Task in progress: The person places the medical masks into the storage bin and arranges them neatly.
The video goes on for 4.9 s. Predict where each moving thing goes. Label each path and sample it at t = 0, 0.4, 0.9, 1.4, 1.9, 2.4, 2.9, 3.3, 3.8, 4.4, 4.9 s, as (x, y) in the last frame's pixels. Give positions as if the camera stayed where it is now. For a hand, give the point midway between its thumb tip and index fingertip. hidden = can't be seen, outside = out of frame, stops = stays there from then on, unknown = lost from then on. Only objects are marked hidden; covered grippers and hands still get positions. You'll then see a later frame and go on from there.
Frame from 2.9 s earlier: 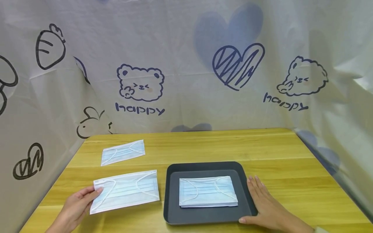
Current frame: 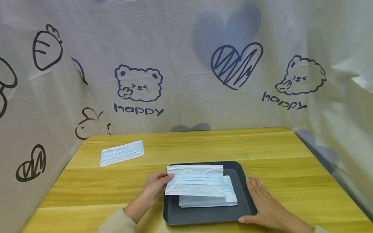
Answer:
light blue medical mask: (195, 180) (206, 180) (208, 183) (208, 186) (207, 189) stops
left hand: (174, 171) (184, 171) (187, 173) (186, 175) (182, 178) (179, 176) (178, 171) (163, 161) (147, 155) (131, 150) (127, 152)

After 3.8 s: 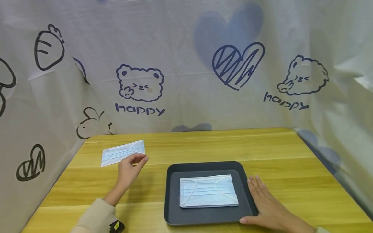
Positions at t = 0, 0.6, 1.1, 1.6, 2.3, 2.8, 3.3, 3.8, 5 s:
light blue medical mask: (123, 153) (123, 153) (123, 153) (123, 153) (123, 153) (124, 154) (126, 156) hidden (130, 167)
left hand: (148, 155) (132, 150) (128, 151) (128, 158) (128, 162) (128, 163) (129, 166) unknown

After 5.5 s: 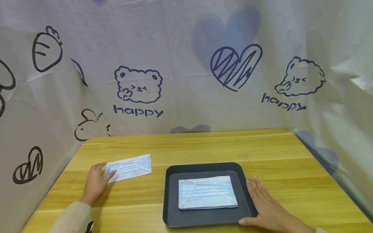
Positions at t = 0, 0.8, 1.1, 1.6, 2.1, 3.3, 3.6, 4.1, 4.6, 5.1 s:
light blue medical mask: (128, 168) (129, 167) (129, 167) (129, 168) (133, 168) (136, 164) (142, 161) (155, 160) (171, 168) (189, 174)
left hand: (114, 165) (111, 168) (111, 168) (111, 170) (114, 167) (117, 159) (122, 155) (134, 155) (149, 162) (165, 166)

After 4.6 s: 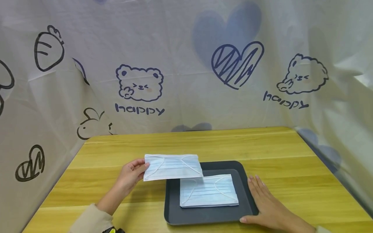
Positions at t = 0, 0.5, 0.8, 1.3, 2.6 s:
light blue medical mask: (173, 166) (190, 172) (198, 176) (209, 183) (208, 190)
left hand: (150, 160) (166, 164) (175, 168) (185, 172) (180, 181)

